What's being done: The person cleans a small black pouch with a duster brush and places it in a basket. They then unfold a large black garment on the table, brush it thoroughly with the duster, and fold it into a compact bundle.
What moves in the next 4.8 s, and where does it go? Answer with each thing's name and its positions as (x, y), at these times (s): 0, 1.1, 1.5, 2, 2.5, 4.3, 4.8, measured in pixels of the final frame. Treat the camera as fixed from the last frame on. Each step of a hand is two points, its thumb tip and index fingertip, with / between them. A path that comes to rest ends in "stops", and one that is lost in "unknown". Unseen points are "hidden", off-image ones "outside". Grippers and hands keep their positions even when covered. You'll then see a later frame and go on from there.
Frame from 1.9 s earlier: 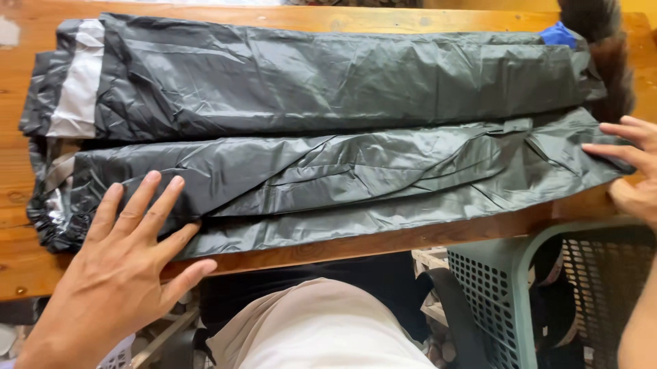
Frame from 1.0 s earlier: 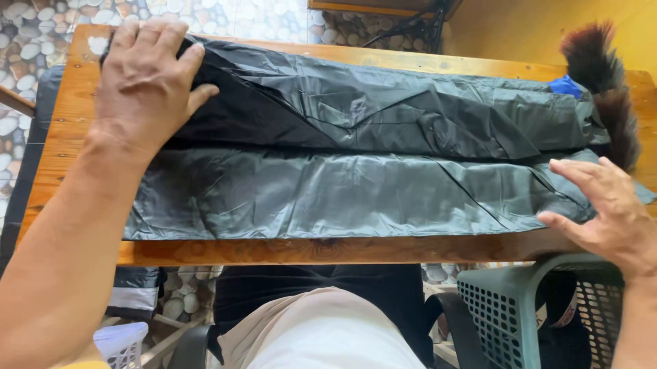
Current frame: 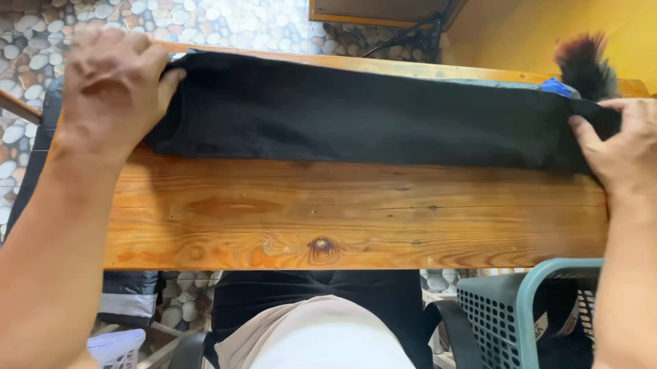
black rain garment with blue trim: (370, 116) (357, 124) (353, 75) (344, 136) stops
feather duster with orange handle: (587, 72) (587, 72) (587, 72) (587, 72) (618, 122) (535, 175) (491, 168)
left hand: (180, 72)/(158, 58) (259, 96)/(229, 80) (244, 56)/(195, 55) (204, 170)/(181, 148) (179, 162)/(156, 131) unknown
right hand: (576, 118)/(604, 109) (465, 119)/(487, 95) (505, 86)/(557, 81) (627, 160)/(633, 155) (630, 185)/(637, 191) (504, 257)/(503, 273) (500, 240)/(495, 246)

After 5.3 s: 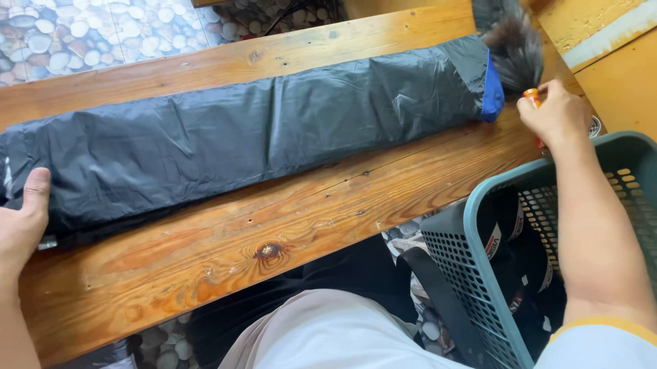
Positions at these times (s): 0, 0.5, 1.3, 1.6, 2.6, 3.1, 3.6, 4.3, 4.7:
black rain garment with blue trim: (257, 131) (270, 134) (276, 148) (296, 157) (242, 198) (201, 191) (221, 140) (247, 133) (257, 139)
feather duster with orange handle: (515, 53) (509, 31) stops
left hand: (39, 172)/(23, 173) (35, 170)/(13, 174) (18, 219)/(37, 221) (123, 294)/(134, 276) (406, 291)/(409, 263) (445, 258)/(442, 228) (322, 249)/(317, 215) (211, 149)/(175, 116) (192, 126)/(145, 107)
right hand: (525, 101)/(540, 95) (497, 67)/(509, 74) (460, 72)/(502, 55) (428, 45)/(464, 47) (190, 174)/(176, 112) (296, 289)/(227, 240) (434, 166)/(398, 117) (490, 91)/(501, 78) (472, 67)/(475, 70)

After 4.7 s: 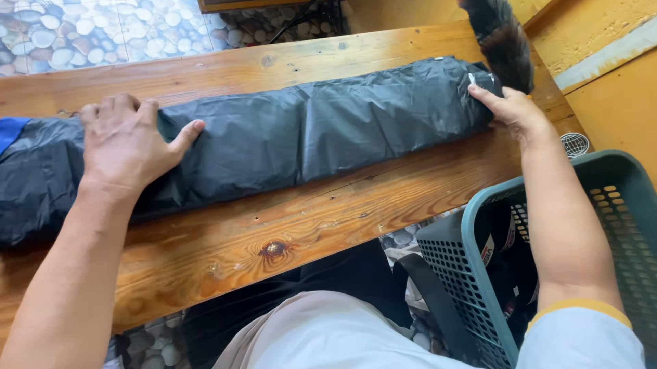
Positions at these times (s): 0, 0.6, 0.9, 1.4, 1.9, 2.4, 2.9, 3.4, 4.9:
black rain garment with blue trim: (267, 141) (233, 151) (234, 145) (226, 151) (240, 142) (279, 141) (279, 141) (265, 144) (219, 166)
feather duster with orange handle: (506, 51) (506, 51) (506, 51) (506, 51) (506, 51) (506, 51) (509, 50) (468, 40) (295, 174)
left hand: (205, 125)/(160, 105) (395, 92)/(365, 84) (394, 87)/(373, 82) (395, 99)/(379, 90) (400, 80)/(392, 63) (280, 123)/(268, 87) outside (50, 169)/(28, 160) (16, 163)/(9, 168)
right hand: (472, 85)/(474, 88) (485, 105)/(501, 74) (495, 81)/(487, 89) (469, 107)/(468, 80) (447, 82)/(462, 53) (437, 99)/(441, 76) (526, 102)/(545, 102) (474, 107)/(478, 100) (349, 251)/(342, 214)

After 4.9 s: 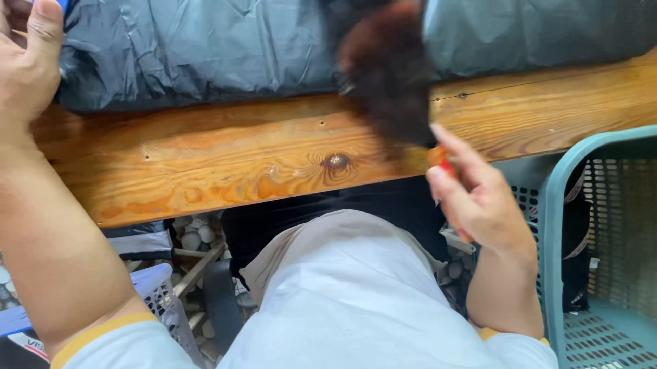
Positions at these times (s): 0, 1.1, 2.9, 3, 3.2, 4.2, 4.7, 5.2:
black rain garment with blue trim: (287, 46) (407, 9) outside outside outside outside outside outside
feather duster with orange handle: (388, 70) (315, 99) hidden hidden hidden hidden hidden hidden
left hand: (50, 1)/(44, 9) outside (247, 46)/outside (252, 17)/outside outside (45, 56)/(23, 61) (32, 45)/(54, 56) (131, 50)/(20, 5)
right hand: (433, 177)/(432, 132) (391, 205)/(373, 165) unknown

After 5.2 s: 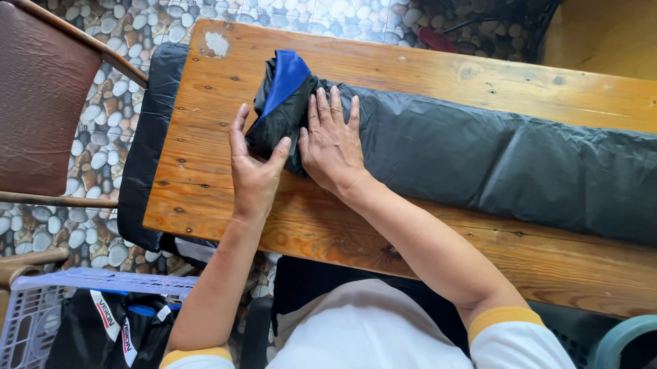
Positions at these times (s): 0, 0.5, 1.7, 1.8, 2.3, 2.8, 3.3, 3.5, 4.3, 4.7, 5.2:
black rain garment with blue trim: (472, 156) (489, 164) (517, 168) (522, 163) (515, 157) (521, 162) (534, 161) (539, 163) (557, 165) (573, 167) (576, 170)
left hand: (289, 138)/(245, 104) (311, 160)/(277, 111) (367, 120)/(360, 81) (371, 124)/(362, 84) (373, 130)/(361, 89) (376, 122)/(372, 96) (332, 128)/(308, 121) (334, 132)/(309, 133) (343, 163)/(322, 138) (375, 179)/(355, 133) (368, 187)/(384, 141)
right hand: (300, 133)/(311, 98) (334, 118)/(325, 99) (365, 131)/(370, 107) (369, 131)/(375, 103) (353, 198)/(358, 168) (354, 201)/(355, 173) (353, 201)/(356, 173) (356, 200)/(355, 172) (368, 170)/(362, 149) (382, 147)/(375, 129) (414, 133)/(408, 117)

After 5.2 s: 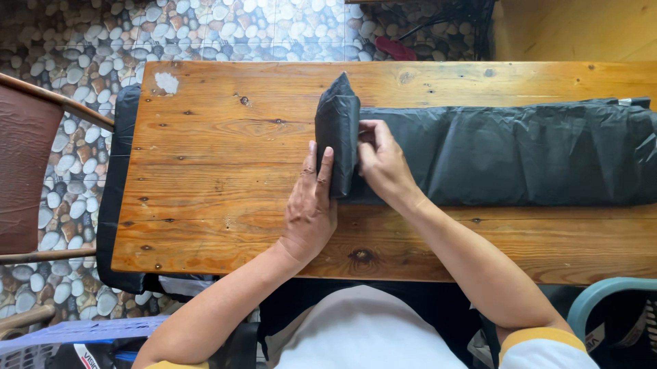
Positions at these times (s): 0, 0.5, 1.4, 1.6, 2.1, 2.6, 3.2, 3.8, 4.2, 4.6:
black rain garment with blue trim: (483, 155) (485, 154) (479, 153) (482, 153) (488, 153) (490, 153) (478, 148) (477, 147) (469, 137) (469, 157)
left hand: (327, 196)/(329, 152) (332, 197)/(319, 146) (339, 178)/(330, 129) (356, 155)/(357, 117) (356, 159)/(357, 125) (329, 136)/(310, 131) (328, 146)/(318, 143) (365, 199)/(310, 140) (356, 188)/(310, 139) (357, 192)/(303, 135)
right hand: (359, 140)/(353, 126) (368, 132)/(364, 122) (368, 146)/(363, 114) (367, 147)/(366, 114) (359, 156)/(379, 122) (358, 159)/(374, 126) (356, 158)/(363, 129) (360, 153)/(365, 137) (362, 153)/(360, 132) (355, 161)/(351, 132)

